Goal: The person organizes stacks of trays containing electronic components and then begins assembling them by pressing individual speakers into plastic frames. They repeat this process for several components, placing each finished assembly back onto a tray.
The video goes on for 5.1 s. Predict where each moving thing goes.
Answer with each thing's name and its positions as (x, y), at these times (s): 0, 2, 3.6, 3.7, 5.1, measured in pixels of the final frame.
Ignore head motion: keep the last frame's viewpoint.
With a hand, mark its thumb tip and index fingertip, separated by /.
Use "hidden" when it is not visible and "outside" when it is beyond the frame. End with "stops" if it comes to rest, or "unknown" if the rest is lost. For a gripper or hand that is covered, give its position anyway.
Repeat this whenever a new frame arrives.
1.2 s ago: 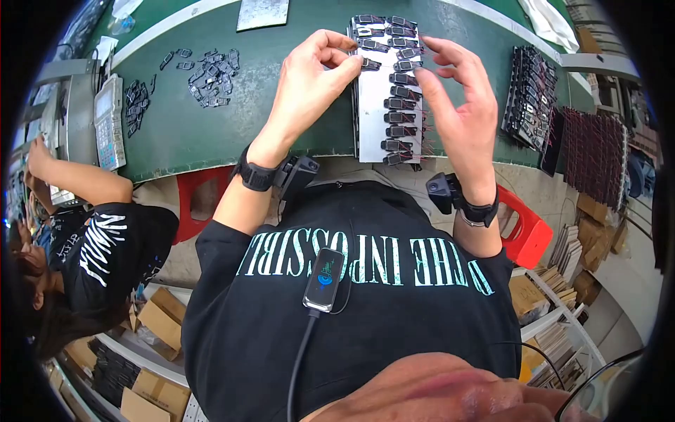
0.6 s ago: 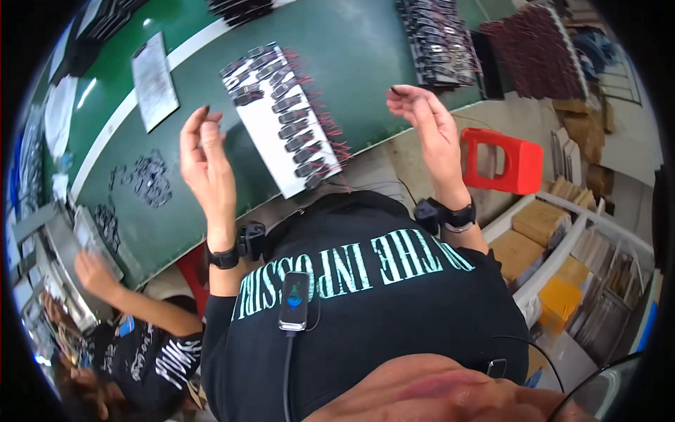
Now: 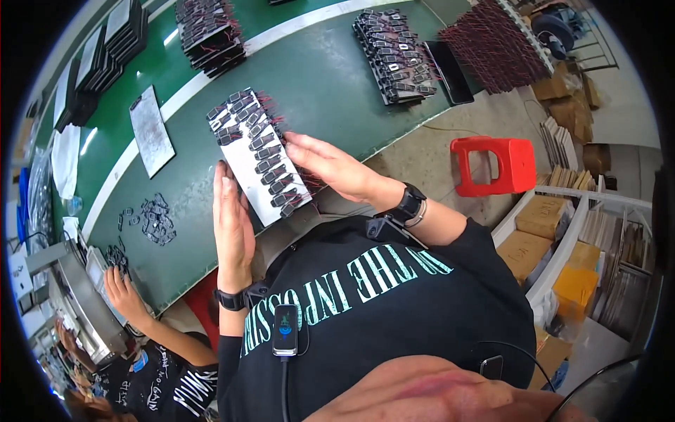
right hand: (289, 148)/(273, 138) outside (307, 29)/(301, 38) (277, 5)/(279, 18) outside

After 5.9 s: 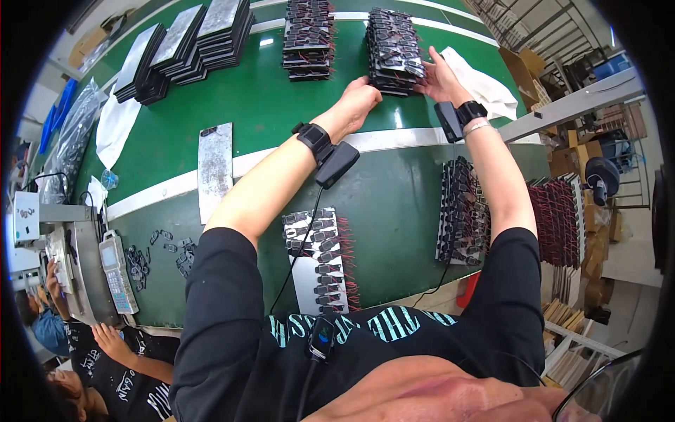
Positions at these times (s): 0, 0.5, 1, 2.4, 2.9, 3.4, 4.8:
partly filled metal tray of speakers: (317, 262) (317, 262) (317, 262) (329, 266) (315, 277) (333, 282) (439, 252)
short stack of filled trays: (321, 265) (321, 265) (321, 265) (329, 267) (315, 276) (323, 280) (425, 246)
tall stack of filled trays: (395, 51) (383, 46) hidden hidden hidden hidden hidden
left hand: (380, 100)/(381, 83) (364, 105)/(362, 89) (280, 143)/(275, 105) (301, 275)/(301, 250) (298, 289)/(292, 259) (302, 283)/(305, 254) (426, 234)/(426, 220)
right hand: (428, 46)/(404, 63) (418, 46)/(405, 61) (602, 272)/(565, 228) (352, 274)/(343, 252) (336, 287)/(327, 262) (362, 283)/(352, 263) (457, 260)/(452, 231)

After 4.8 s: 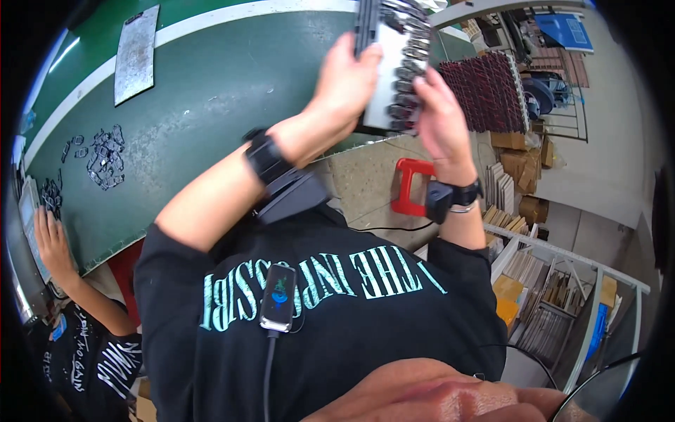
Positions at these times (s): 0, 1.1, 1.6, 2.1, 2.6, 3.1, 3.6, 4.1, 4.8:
partly filled metal tray of speakers: (399, 61) (430, 69) stops
short stack of filled trays: (378, 65) (412, 80) stops
left hand: (379, 50)/(375, 45) (394, 69)/(392, 70) (379, 162)/(384, 136) (376, 159)/(388, 135) (379, 154)/(388, 134) (381, 155)/(388, 137) (380, 152)/(390, 133) (375, 151)/(385, 134) (383, 145)/(393, 128)
right hand: (417, 79)/(405, 58) (443, 76)/(432, 69) (473, 103)/(465, 95) (468, 128)/(462, 124) (468, 129)/(460, 123) (469, 127)/(463, 118) (467, 125)/(461, 115) (458, 114)/(477, 100) (418, 78)/(457, 51)

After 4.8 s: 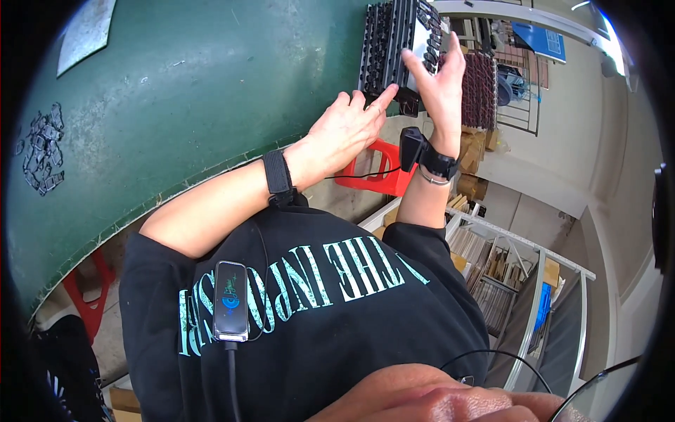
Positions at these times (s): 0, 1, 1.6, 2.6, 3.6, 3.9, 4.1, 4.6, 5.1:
partly filled metal tray of speakers: (424, 44) (424, 44) (429, 42) (435, 35) outside outside outside stops
short stack of filled trays: (401, 46) (401, 46) (401, 46) (401, 46) (401, 46) (401, 46) (401, 46) (420, 36) outside
stack of filled trays: (377, 51) (377, 51) (377, 51) (377, 51) (377, 51) (377, 51) (377, 51) (397, 42) outside
left hand: (359, 125)/(372, 107) (391, 77)/(382, 78) (399, 73)/(389, 80) (442, 74)/(427, 79) (186, 17)/(187, 27) (161, 38)/(155, 50) (187, 23)/(169, 14) (417, 22)/(398, 31) outside
right hand: (411, 57)/(458, 40) (438, 89)/(438, 72) (439, 95)/(432, 79) (450, 96)/(446, 77) (445, 86)/(426, 69) (441, 75)/(411, 60) (441, 72)/(406, 62) (447, 46)/(405, 34) outside

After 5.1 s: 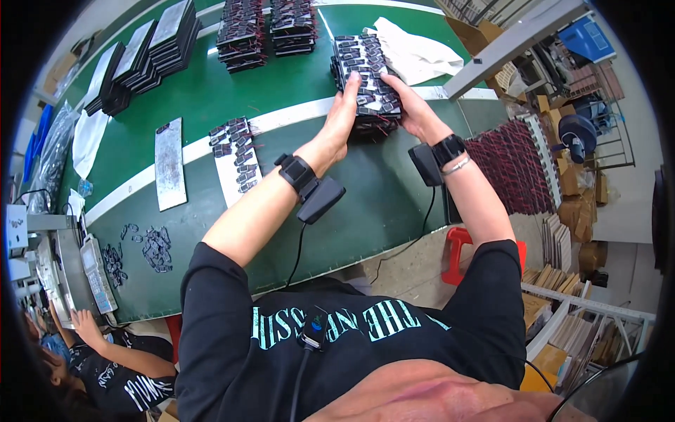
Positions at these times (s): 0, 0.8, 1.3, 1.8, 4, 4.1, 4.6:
short stack of filled trays: (366, 77) (356, 12) (348, 14) stops
stack of filled trays: (367, 105) (359, 35) (350, 35) stops
stack of trays with red-wired speakers: (515, 165) (515, 165) (515, 165) (515, 165) (490, 144) (471, 141) (340, 184)
left hand: (353, 73)/(367, 85) (347, 18)/(344, 24) (344, 42)/(336, 47) (505, 85)/(492, 92) (461, 89)/(470, 109) (442, 90)/(452, 108) (307, 139)/(310, 141)
right hand: (383, 74)/(369, 79) (368, 11)/(358, 20) (435, 31)/(411, 34) (574, 220)/(557, 212) (561, 200)/(543, 166) (546, 196)/(519, 164) (420, 223)/(370, 222)

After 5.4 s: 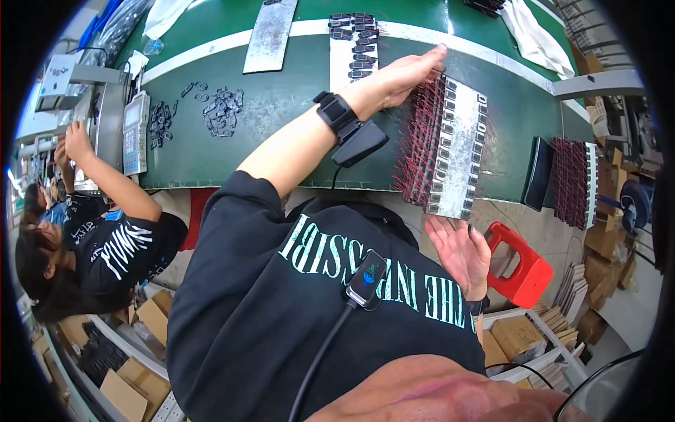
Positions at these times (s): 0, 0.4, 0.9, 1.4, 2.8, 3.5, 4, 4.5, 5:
black plastic frame: hidden hidden hidden hidden (338, 85) (394, 98) (394, 101) stops
small wired speaker: hidden hidden hidden hidden (471, 104) (403, 91) (399, 98) stops
left hand: (446, 52)/(442, 71) (397, 93)/(388, 72) (251, 121)/(221, 98) (276, 95)/(274, 85) (323, 94)/(325, 81) (387, 107)/(395, 88) (387, 108)/(395, 92) stops
right hand: (473, 229)/(448, 203) (463, 238)/(450, 223) (530, 181)/(519, 165) (524, 124)/(518, 115) (477, 104)/(479, 92) (413, 99)/(410, 92) (407, 102)/(404, 95) stops

